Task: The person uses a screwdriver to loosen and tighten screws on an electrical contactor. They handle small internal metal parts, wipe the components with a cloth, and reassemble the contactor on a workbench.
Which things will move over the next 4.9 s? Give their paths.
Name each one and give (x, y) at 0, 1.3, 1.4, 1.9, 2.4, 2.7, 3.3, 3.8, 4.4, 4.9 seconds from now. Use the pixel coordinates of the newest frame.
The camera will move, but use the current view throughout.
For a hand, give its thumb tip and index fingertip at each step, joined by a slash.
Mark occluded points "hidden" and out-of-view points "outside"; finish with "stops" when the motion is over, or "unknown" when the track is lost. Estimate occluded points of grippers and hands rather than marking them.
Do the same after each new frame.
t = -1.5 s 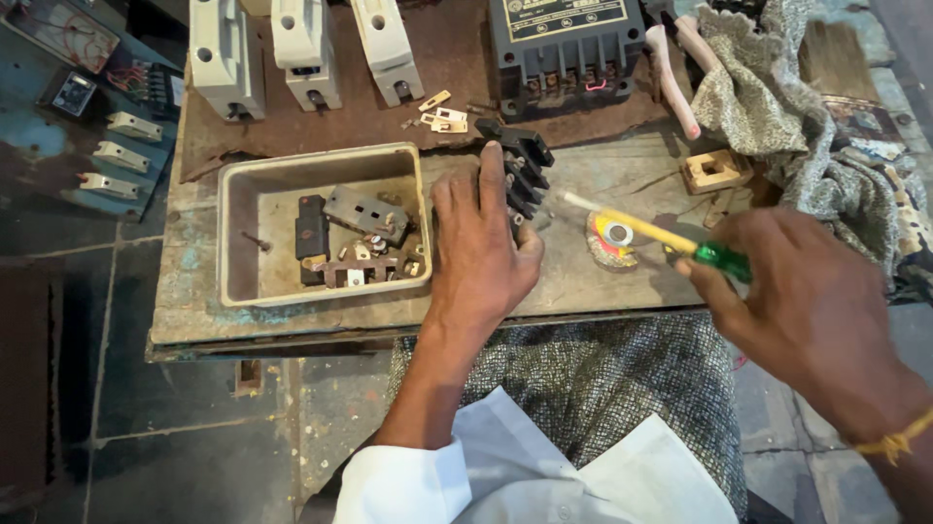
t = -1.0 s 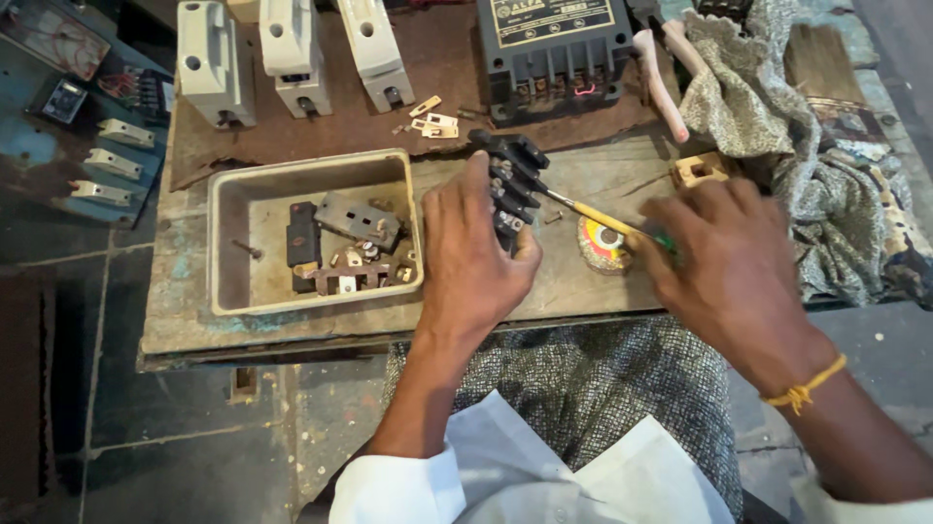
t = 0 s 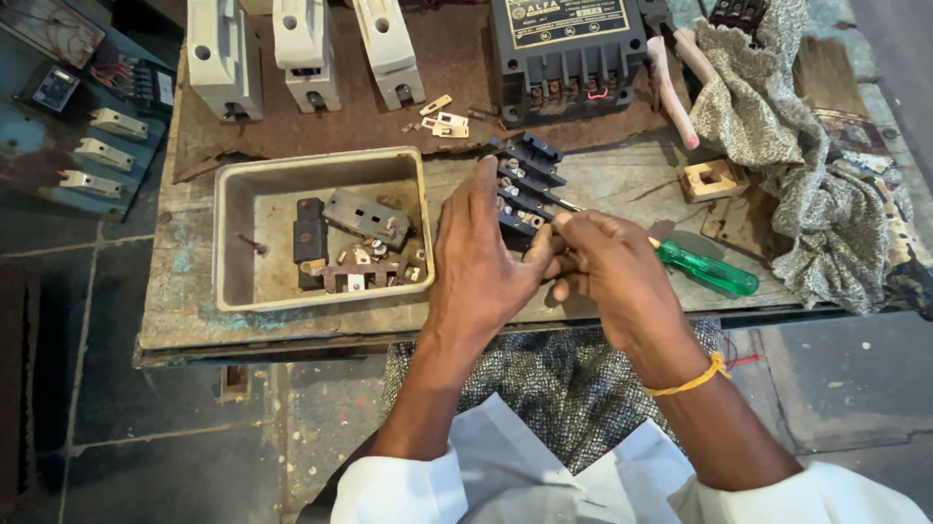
black contactor block: (526, 189) (516, 162) (528, 175) (514, 195) (506, 221) (508, 221) (518, 208) (511, 196) (495, 180) (497, 178)
green and yellow screwdriver: (656, 246) (656, 246) (656, 246) (656, 246) (656, 246) (656, 246) (639, 240) (658, 197) (633, 268) (636, 261)
small metal terminal piece: (534, 221) (401, 254) hidden hidden hidden hidden hidden hidden hidden hidden
left hand: (546, 231)/(485, 155) (549, 243)/(522, 190) (545, 245)/(513, 192) (531, 239)/(474, 148) (532, 270)/(448, 197) (517, 294)/(473, 249) (536, 260)/(483, 165) (533, 236)/(485, 154) (525, 211)/(479, 153) (536, 207)/(493, 142)
right hand: (566, 217)/(551, 245) (426, 239)/(433, 244) (380, 238)/(384, 238) (550, 189)/(551, 170) (554, 224)/(564, 191) (563, 222)/(553, 187) (622, 254)/(632, 221) (663, 215)/(675, 199) (629, 293)/(622, 236) (644, 292)/(657, 252)

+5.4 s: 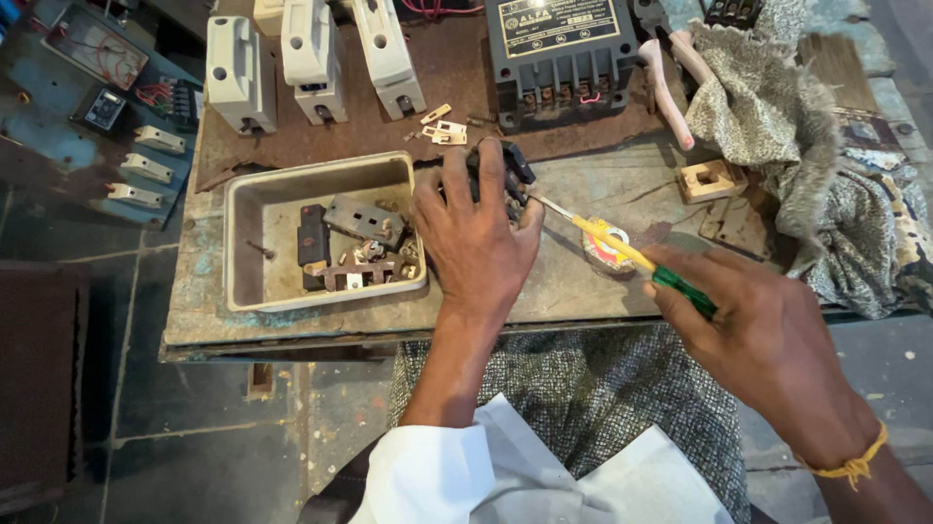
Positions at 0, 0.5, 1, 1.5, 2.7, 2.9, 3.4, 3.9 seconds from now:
green and yellow screwdriver: (639, 258) (645, 256) (650, 257) (648, 264) (657, 245) stops
left hand: (538, 208)/(490, 141) (532, 204)/(505, 148) (531, 206)/(506, 150) (533, 206)/(507, 149) (538, 212)/(514, 151) stops
right hand: (657, 296)/(662, 251) (658, 282)/(667, 255) (674, 279)/(682, 251) (666, 293)/(684, 272) (683, 280)/(701, 252) (674, 270)/(698, 245) (674, 281)/(692, 243) (664, 278)/(700, 241)

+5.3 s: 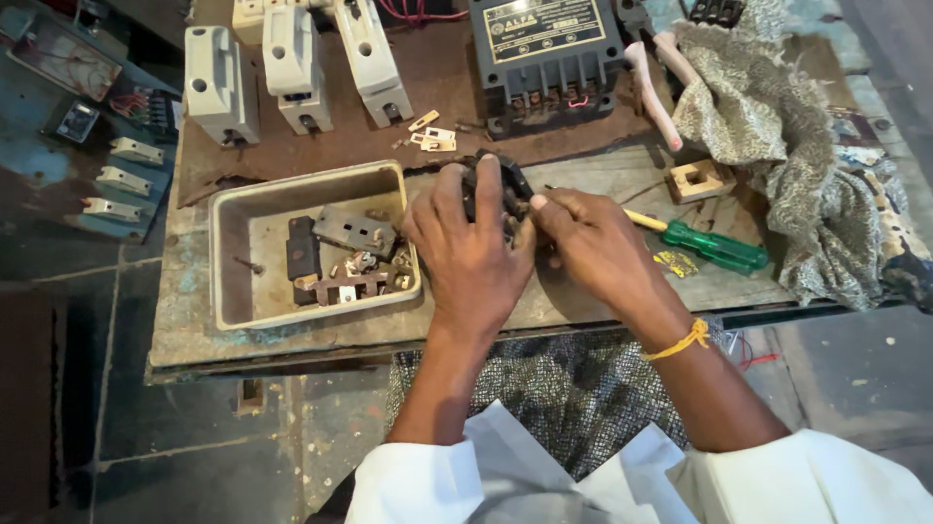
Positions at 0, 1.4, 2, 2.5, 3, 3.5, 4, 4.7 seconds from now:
black contactor block: (503, 189) (494, 171) (499, 184) (494, 189) stops
green and yellow screwdriver: (663, 229) (663, 229) (663, 229) (632, 211) (600, 254) (619, 263) (621, 265) (630, 253)
left hand: (527, 219)/(489, 163) (543, 229)/(524, 192) (507, 225)/(473, 156) (515, 233)/(467, 158) (522, 230)/(469, 170) (512, 225)/(463, 167) (516, 227)/(467, 169) (516, 231)/(474, 172)
right hand: (541, 205)/(536, 226) (453, 214)/(453, 202) (559, 196)/(555, 170) (643, 222)/(648, 209) (605, 266)/(609, 234) (639, 295)/(635, 254) (639, 288)/(644, 263) (659, 276)/(671, 243)

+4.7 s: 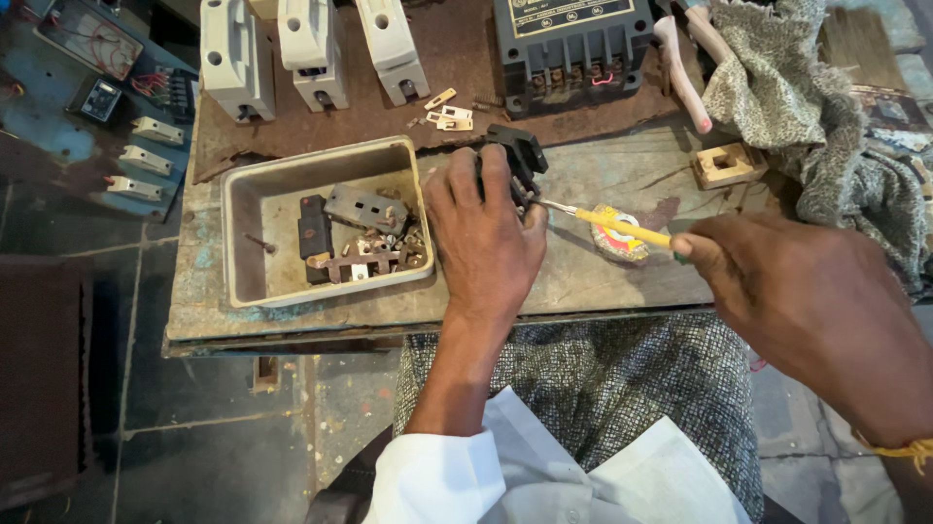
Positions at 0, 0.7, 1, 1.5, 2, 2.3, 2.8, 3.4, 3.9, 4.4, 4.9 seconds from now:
black contactor block: (513, 166) (515, 164) (514, 165) (515, 163) (515, 165) (515, 166) (516, 166) (514, 168) (523, 175) (534, 178) (541, 168)
green and yellow screwdriver: (659, 239) (662, 238) (666, 238) (657, 242) (660, 243) (660, 243) (662, 245) (675, 235) (643, 223) (659, 235) (659, 235)
left hand: (538, 213)/(496, 148) (541, 209)/(498, 145) (539, 209)/(499, 146) (537, 210)/(499, 147) (537, 210)/(497, 147) (538, 212)/(496, 146) (539, 214)/(497, 147) (543, 207)/(495, 149) (548, 211)/(496, 147) (558, 228)/(511, 145) (543, 219)/(526, 152)
right hand: (689, 265)/(704, 229) (676, 265)/(711, 237) (679, 266)/(703, 230) (674, 267)/(686, 224) (673, 276)/(697, 236) (668, 278)/(698, 239) (676, 276)/(698, 241) (681, 261)/(708, 235) (643, 226)/(656, 206) (571, 187)/(544, 181) (575, 195)/(553, 190)

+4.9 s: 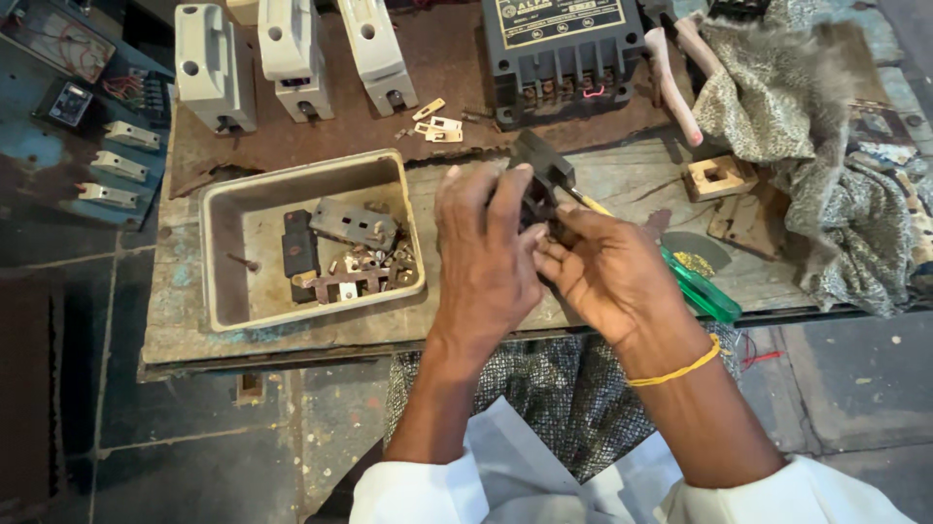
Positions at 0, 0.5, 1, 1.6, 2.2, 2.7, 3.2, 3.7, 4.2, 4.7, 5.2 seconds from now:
black contactor block: (536, 180) (532, 179) hidden hidden (523, 182) (525, 189) (517, 186) (502, 176) stops
green and yellow screwdriver: (655, 245) (655, 245) (655, 245) (655, 245) (642, 242) (671, 232) (647, 272) (654, 267) (643, 270) stops
small metal contact strip: hidden (545, 207) (492, 214) hidden hidden hidden hidden hidden hidden hidden hidden
left hand: (539, 231)/(523, 167) (528, 225)/(504, 164) (540, 235)/(545, 186) (560, 220)/(538, 174) (528, 225)/(515, 158) (520, 238)/(511, 162) (523, 227)/(475, 175) (521, 219)/(468, 173) (520, 213)/(463, 179) stops
right hand: (569, 207)/(548, 201) (567, 213)/(558, 213) (519, 198)/(514, 202) (432, 211)/(408, 185) (648, 263)/(657, 238) (668, 259)/(688, 228) (653, 297)/(666, 269) (663, 291)/(673, 263) (656, 297)/(660, 271) (655, 296)/(664, 261) (654, 299)/(667, 267)

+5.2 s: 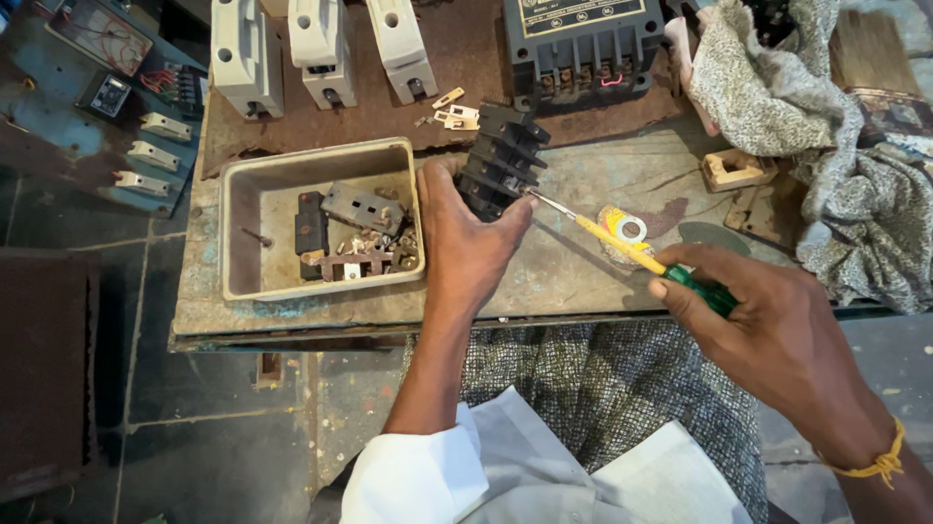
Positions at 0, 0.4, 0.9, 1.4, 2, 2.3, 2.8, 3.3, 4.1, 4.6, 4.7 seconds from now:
green and yellow screwdriver: (649, 263) (649, 262) (656, 253) (654, 234) (659, 231) (661, 231) (679, 227) (675, 234) (662, 225) stops
left hand: (529, 202)/(471, 169) (530, 200)/(469, 165) (532, 206)/(471, 166) (526, 200)/(465, 166) (532, 196)/(463, 159) (531, 195)/(461, 159) (535, 193)/(474, 155) stops
right hand: (657, 293)/(673, 261) (663, 292)/(670, 252) (679, 268)/(684, 250) (657, 256)/(672, 234) (671, 249)/(682, 230) (674, 251)/(679, 229) (686, 250)/(705, 218) (678, 254)/(700, 230) (663, 253)/(687, 214) (655, 248)/(677, 212) (662, 247)/(679, 211)

